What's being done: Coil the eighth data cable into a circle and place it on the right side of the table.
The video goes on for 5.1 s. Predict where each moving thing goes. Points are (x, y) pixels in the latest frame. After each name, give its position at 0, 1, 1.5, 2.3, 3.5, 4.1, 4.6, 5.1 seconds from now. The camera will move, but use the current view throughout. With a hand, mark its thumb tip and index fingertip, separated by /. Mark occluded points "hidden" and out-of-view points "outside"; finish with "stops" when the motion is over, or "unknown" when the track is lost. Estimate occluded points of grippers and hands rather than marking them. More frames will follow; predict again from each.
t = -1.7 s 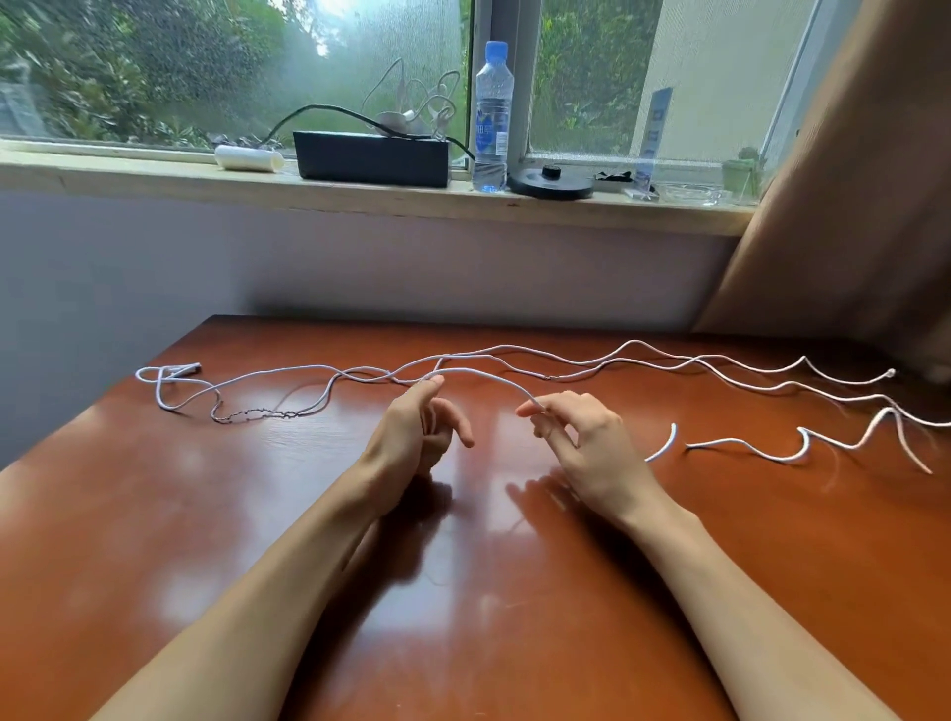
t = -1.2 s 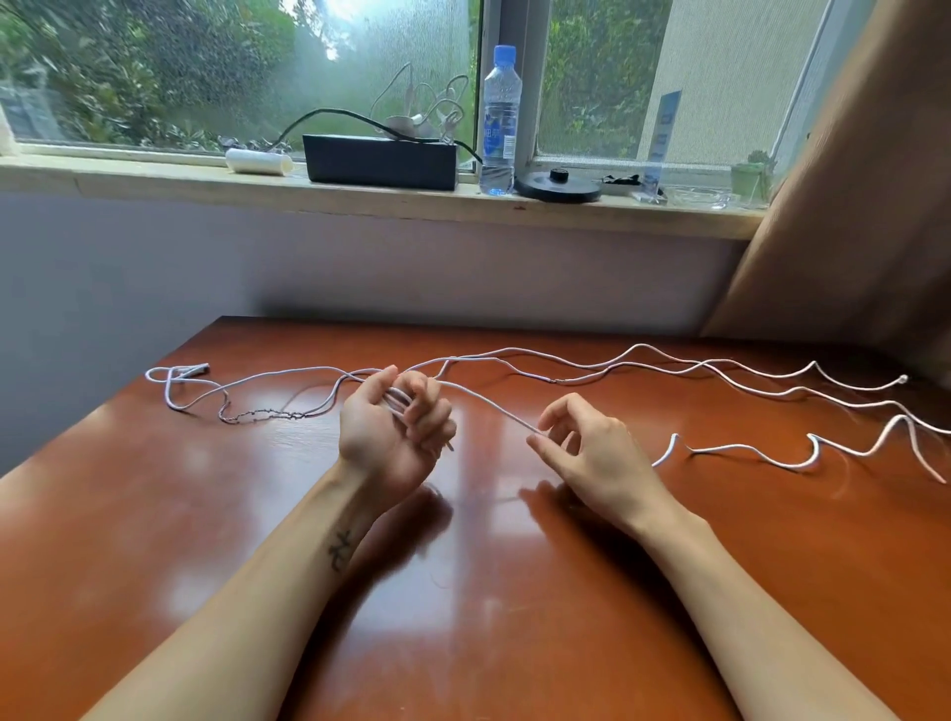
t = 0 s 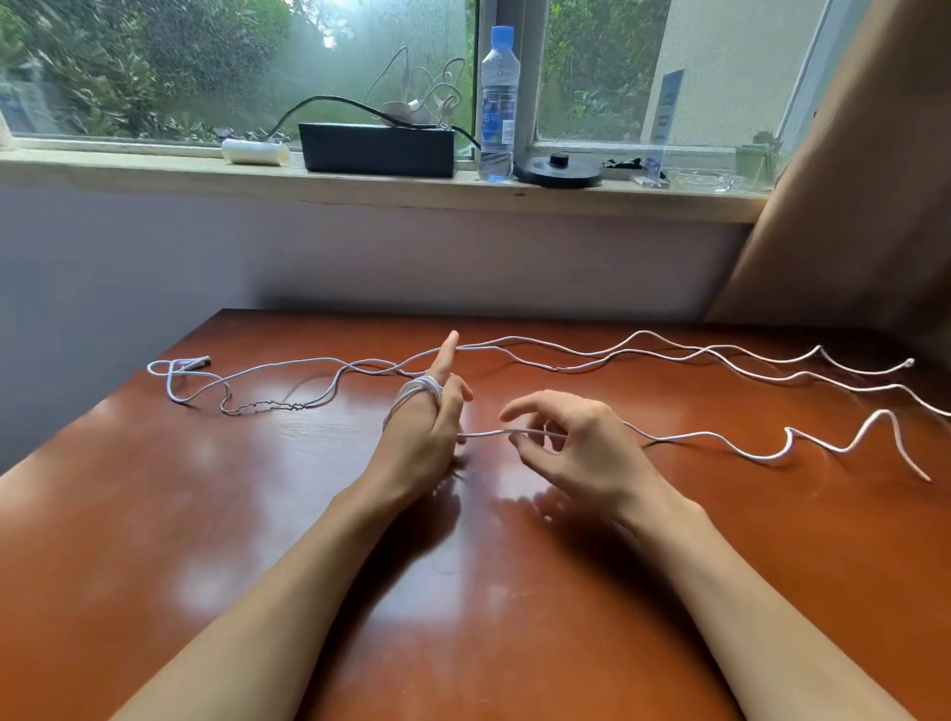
white data cable: (490, 433) (500, 396) (494, 371) (477, 421) (424, 383) (434, 392) (448, 371) (440, 404)
left hand: (459, 378)/(482, 383) (483, 393)/(452, 436) (471, 380)/(486, 457) (383, 365)/(397, 382) (451, 385)/(472, 393) (487, 407)/(479, 408) (453, 365)/(479, 420) (454, 372)/(482, 419)
right hand: (515, 437)/(503, 420) (524, 399)/(529, 364) (538, 392)/(536, 382) (518, 432)/(529, 431) (525, 418)/(516, 407) (526, 400)/(529, 381) (541, 391)/(533, 384) (559, 375)/(558, 368)

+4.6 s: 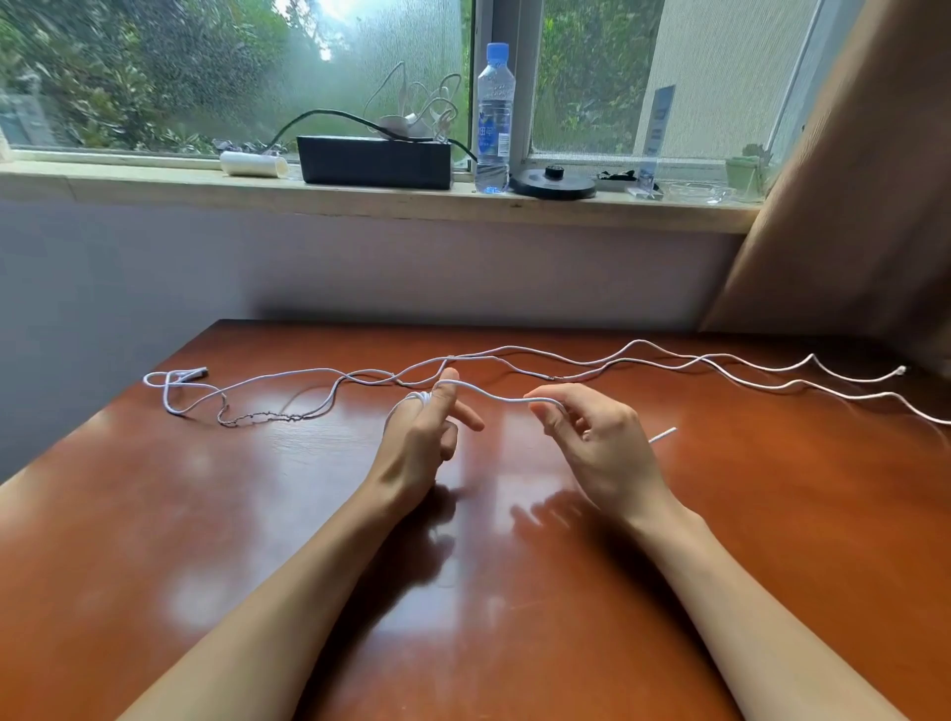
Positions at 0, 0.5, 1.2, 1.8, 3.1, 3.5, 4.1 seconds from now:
white data cable: (446, 382) (439, 415) (380, 397) (409, 387) (482, 458) (488, 460) (480, 447)
left hand: (452, 376)/(478, 431) (452, 383)/(480, 429) (366, 364)/(424, 351) (439, 379)/(459, 390) (471, 372)/(503, 508) (476, 373)/(509, 503) (446, 362)/(522, 474)
right hand: (539, 401)/(531, 395) (557, 386)/(555, 378) (493, 468)/(503, 463) (513, 435)/(512, 418) (502, 433)/(474, 420) (508, 437)/(482, 433) (512, 432)/(496, 446)

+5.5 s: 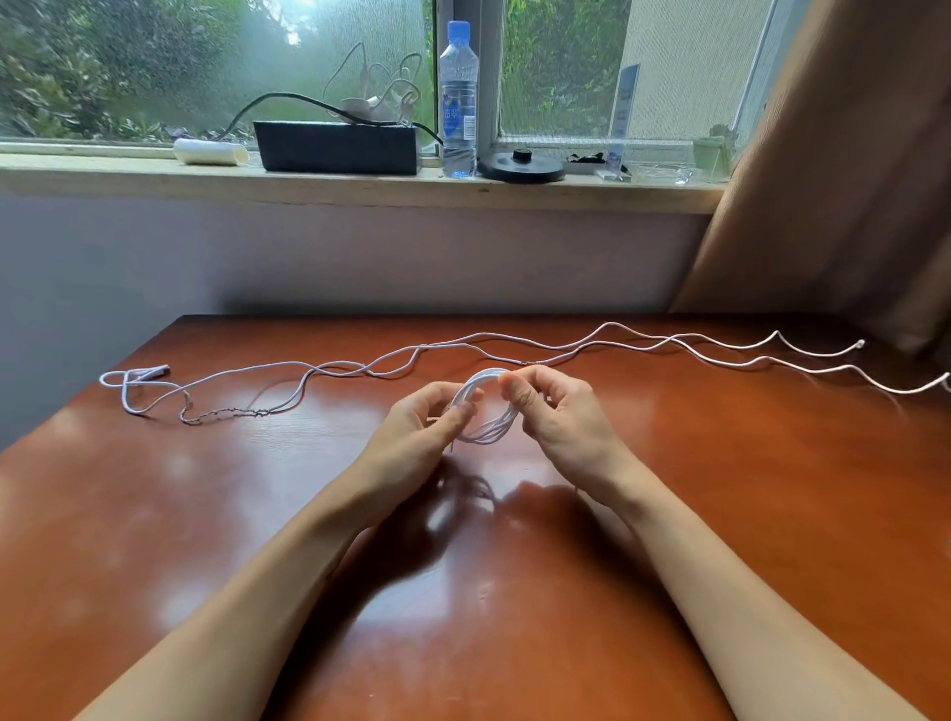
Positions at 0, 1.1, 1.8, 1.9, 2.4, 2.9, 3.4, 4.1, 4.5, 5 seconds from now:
white data cable: (484, 407) (474, 417) (460, 407) (456, 404) (438, 397) (460, 413) (484, 434) (515, 452) (521, 444) (458, 381)
left hand: (479, 402)/(486, 400) (444, 406)/(453, 422) (429, 391)/(440, 414) (426, 390)/(437, 413) (409, 384)/(418, 411) (440, 400)/(435, 427) (464, 410)/(475, 424) (477, 432)/(497, 448) (486, 432)/(502, 455) (428, 389)/(448, 413)
right hand: (503, 375)/(498, 397) (521, 377)/(518, 377) (483, 435)/(494, 445) (475, 444)/(484, 454) (459, 453)/(450, 442) (471, 412)/(468, 413) (505, 393)/(492, 400) (512, 398)/(514, 408) (517, 398)/(522, 404) (474, 432)/(494, 439)

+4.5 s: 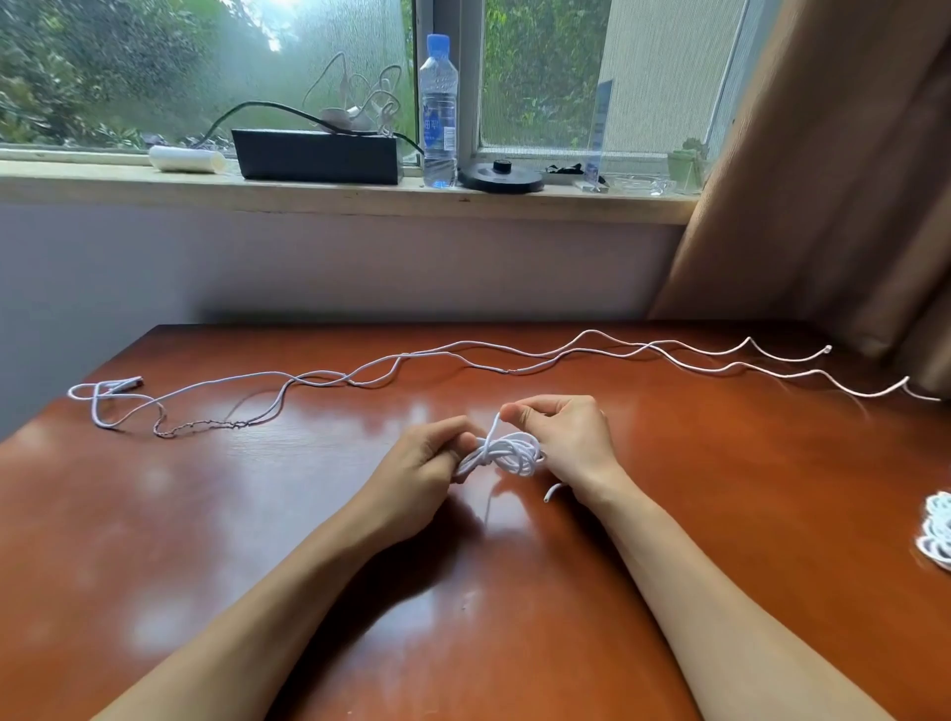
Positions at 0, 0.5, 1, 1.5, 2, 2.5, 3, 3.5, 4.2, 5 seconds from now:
white data cable: (502, 452) (439, 390) (430, 418) (479, 445) (497, 459) (493, 437) (448, 395) (443, 416) (477, 454) (485, 461)
left hand: (467, 441)/(483, 464) (409, 398)/(429, 422) (403, 401)/(398, 424) (455, 432)/(454, 456) (468, 445)/(475, 461) (464, 431)/(472, 456) (418, 396)/(436, 426) (417, 411)/(426, 428) (449, 438)/(450, 451) (456, 444)/(467, 460)
right hand: (498, 405)/(503, 412) (455, 441)/(475, 447) (458, 456)/(446, 456) (482, 403)/(480, 401) (492, 407)/(495, 404) (496, 411)/(493, 409) (458, 443)/(460, 454) (469, 425)/(464, 427) (479, 417)/(472, 422) (484, 421)/(496, 420)

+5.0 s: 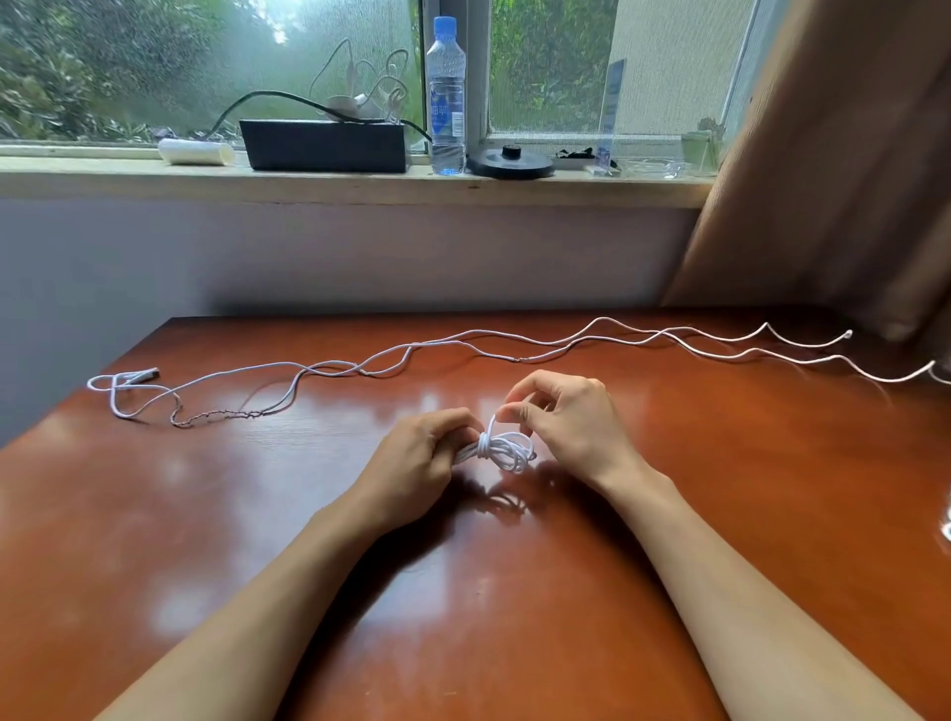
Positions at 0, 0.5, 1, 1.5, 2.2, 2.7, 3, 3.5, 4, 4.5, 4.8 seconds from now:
white data cable: (498, 449) (483, 408) (451, 397) (451, 396) (460, 393) (459, 389) (464, 390) (466, 397) (470, 405) (482, 415) (488, 423)
left hand: (469, 432)/(480, 448) (453, 402)/(459, 429) (417, 393)/(427, 419) (420, 392)/(433, 403) (430, 392)/(443, 417) (424, 389)/(444, 407) (430, 388)/(450, 408) (433, 392)/(443, 404) (441, 399)/(446, 402) (453, 405)/(463, 415) (457, 415)/(473, 424)
right hand: (497, 409)/(508, 408) (493, 423)/(487, 435) (478, 429)/(463, 429) (470, 410)/(467, 408) (472, 393)/(475, 397) (473, 396)/(460, 416) (464, 401)/(459, 431) (475, 396)/(472, 419) (494, 388)/(478, 402) (496, 390)/(487, 395) (501, 393)/(490, 395)

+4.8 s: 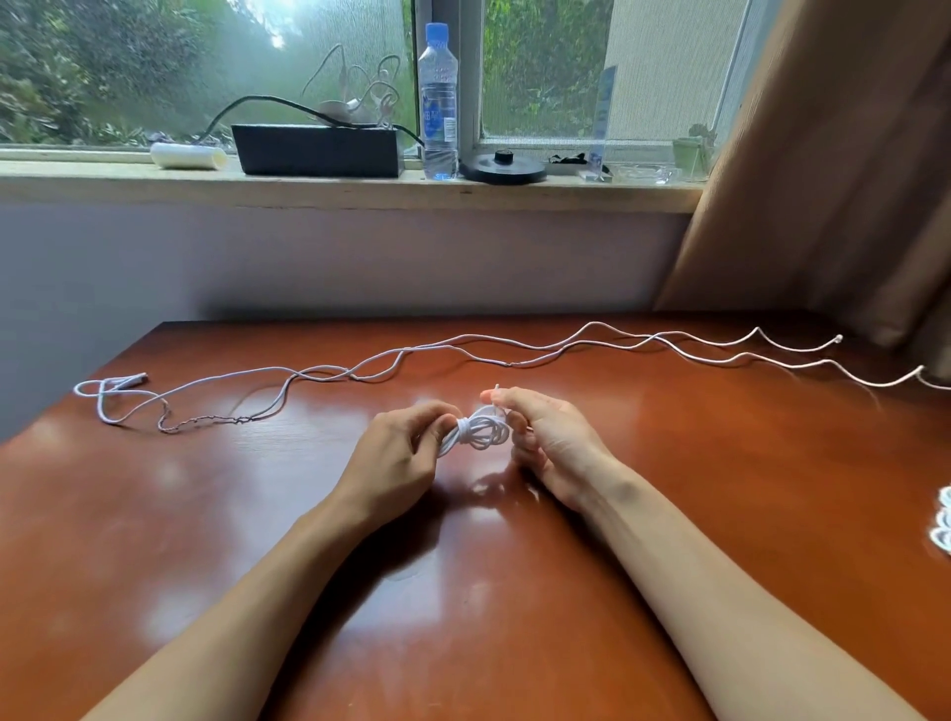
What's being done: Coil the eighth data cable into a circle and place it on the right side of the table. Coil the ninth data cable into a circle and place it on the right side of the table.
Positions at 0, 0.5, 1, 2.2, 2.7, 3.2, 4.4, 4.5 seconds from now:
white data cable: (477, 428) (479, 419) (451, 416) (551, 483) (800, 531) outside outside outside
left hand: (446, 420)/(462, 429) (446, 416)/(464, 424) (418, 407)/(436, 412) (546, 494)/(528, 462) (753, 538)/(748, 500) (926, 574)/(917, 540) outside outside
right hand: (491, 398)/(480, 401) (512, 378)/(508, 382) (489, 408)/(482, 401) (580, 487)/(577, 450) (822, 547)/(821, 507) outside outside outside

